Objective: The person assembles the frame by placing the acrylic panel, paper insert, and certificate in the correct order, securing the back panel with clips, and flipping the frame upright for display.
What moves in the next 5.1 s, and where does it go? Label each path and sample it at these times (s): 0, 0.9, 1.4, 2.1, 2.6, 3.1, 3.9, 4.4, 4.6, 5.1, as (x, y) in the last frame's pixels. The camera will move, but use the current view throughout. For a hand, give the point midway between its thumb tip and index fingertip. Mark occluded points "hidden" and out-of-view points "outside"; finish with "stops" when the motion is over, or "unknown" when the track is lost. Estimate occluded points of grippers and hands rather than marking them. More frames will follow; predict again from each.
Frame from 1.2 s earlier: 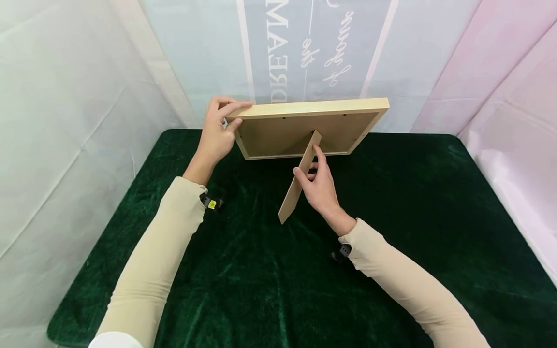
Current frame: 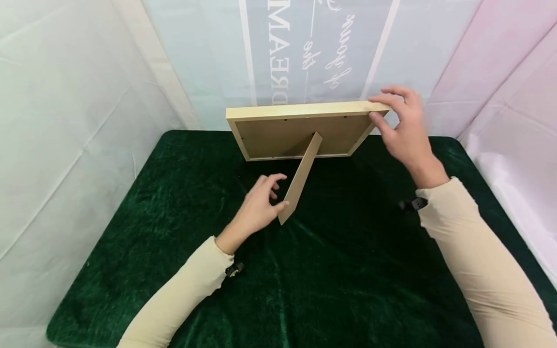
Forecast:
wooden picture frame with certificate: (305, 130) (308, 131) (313, 130) (310, 132) (314, 134) (317, 136) (318, 140) (323, 145) (317, 146) (317, 147)
left hand: (289, 188) (286, 191) (266, 176) (259, 177) (258, 175) (257, 171) (250, 172) (252, 162) stops
right hand: (374, 107) (382, 109) (381, 119) (382, 138) (378, 148) (371, 158) (365, 165) (356, 176) (345, 181) (345, 185)

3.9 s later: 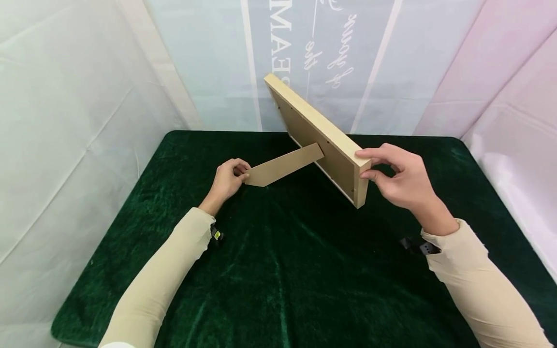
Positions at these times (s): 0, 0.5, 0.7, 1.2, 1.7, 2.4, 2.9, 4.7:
wooden picture frame with certificate: (319, 140) (324, 146) (318, 146) (318, 148) (318, 147) (318, 147) (320, 146) (300, 154)
left hand: (252, 172) (253, 162) (255, 162) (253, 163) (251, 160) (301, 155) (343, 174) (281, 172)
right hand: (366, 166) (357, 177) (346, 182) (345, 186) (336, 185) (349, 196) (353, 208) unknown

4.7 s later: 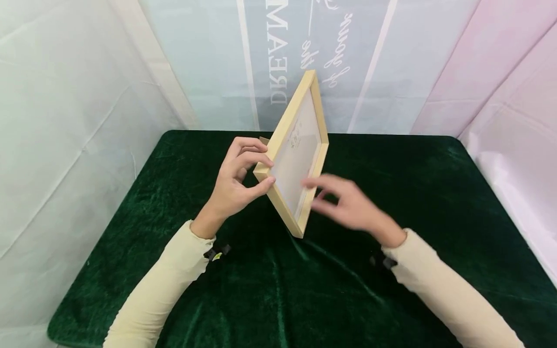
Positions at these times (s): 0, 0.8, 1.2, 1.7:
left hand: (277, 170) (277, 172) (276, 169) (265, 156)

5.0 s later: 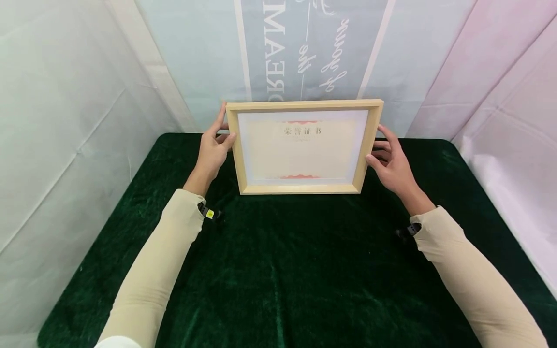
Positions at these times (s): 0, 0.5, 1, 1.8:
right hand: (379, 140) (390, 135) (388, 111) (393, 112)

